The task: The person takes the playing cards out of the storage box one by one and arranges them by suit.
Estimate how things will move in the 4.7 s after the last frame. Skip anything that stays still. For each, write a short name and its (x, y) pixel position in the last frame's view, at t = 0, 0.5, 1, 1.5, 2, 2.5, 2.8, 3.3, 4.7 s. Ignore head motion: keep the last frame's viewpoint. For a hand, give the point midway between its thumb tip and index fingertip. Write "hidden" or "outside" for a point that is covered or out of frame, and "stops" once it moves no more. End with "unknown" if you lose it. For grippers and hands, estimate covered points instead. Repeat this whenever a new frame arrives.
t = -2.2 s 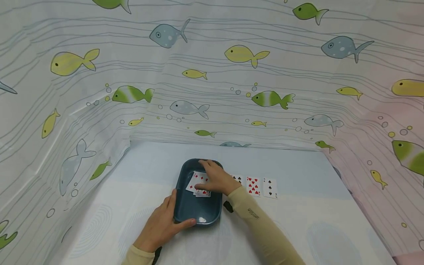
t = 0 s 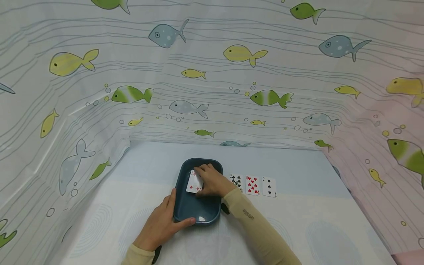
four of diamonds card: (195, 182) (197, 180) (201, 178) (207, 174) (219, 173) (231, 174) (239, 175) (255, 174) (285, 186)
right hand: (190, 182) (193, 181) (196, 180) (203, 176) (215, 176) (227, 177) (237, 176) (251, 175) (283, 188)

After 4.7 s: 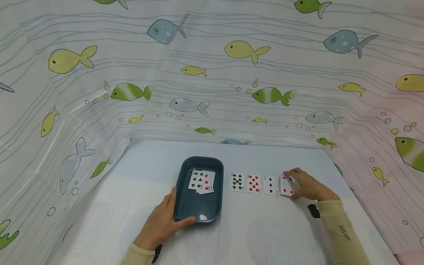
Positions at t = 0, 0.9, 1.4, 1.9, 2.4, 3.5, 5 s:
right hand: (284, 187) (285, 191) (276, 181) (261, 173) (246, 171) (214, 167) (191, 178)

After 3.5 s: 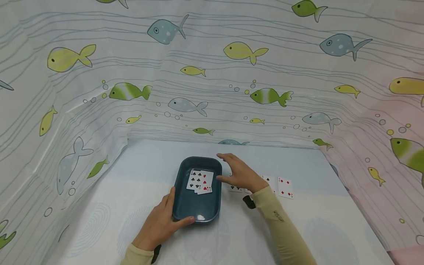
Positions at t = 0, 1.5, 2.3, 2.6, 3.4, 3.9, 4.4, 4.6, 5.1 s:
six of clubs card: (195, 180) (195, 180) (195, 180) (195, 179) (194, 180) (198, 179) (208, 179) (215, 180) (229, 186)
right hand: (213, 167) (189, 178) (190, 178) (190, 177) (191, 179) (196, 179) (206, 180) (212, 181) (226, 187)

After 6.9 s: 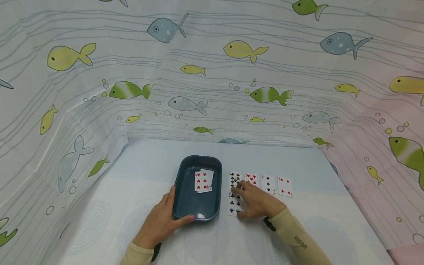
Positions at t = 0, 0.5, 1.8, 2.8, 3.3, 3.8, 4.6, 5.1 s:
right hand: (231, 203) (224, 181) (198, 180) (198, 182) (197, 182) (196, 182) (198, 180) (204, 182)

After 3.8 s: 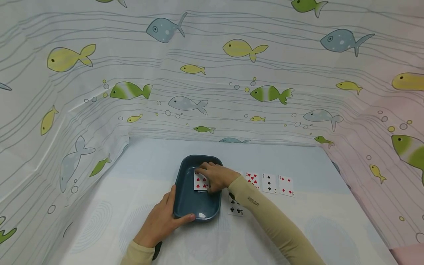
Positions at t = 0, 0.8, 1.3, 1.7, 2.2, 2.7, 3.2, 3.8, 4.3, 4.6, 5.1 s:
six of hearts card: (201, 180) (201, 180) (206, 180) (213, 182) (228, 187) (240, 191) (250, 200) (252, 204) (251, 205) (248, 209) (248, 209)
right hand: (197, 181) (198, 179) (204, 181) (212, 182) (228, 187) (239, 191) (250, 200) (252, 205) (251, 204) (246, 195) (235, 183)

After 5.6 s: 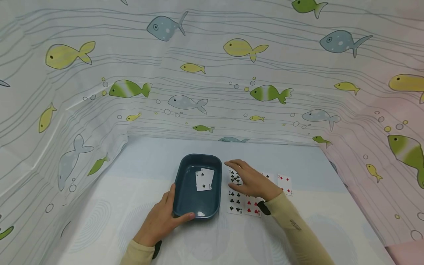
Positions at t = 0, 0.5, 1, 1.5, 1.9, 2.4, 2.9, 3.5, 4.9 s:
right hand: (223, 175) (215, 171) (206, 170) (198, 174) (197, 178) (197, 179) (197, 179) (196, 180) (205, 177)

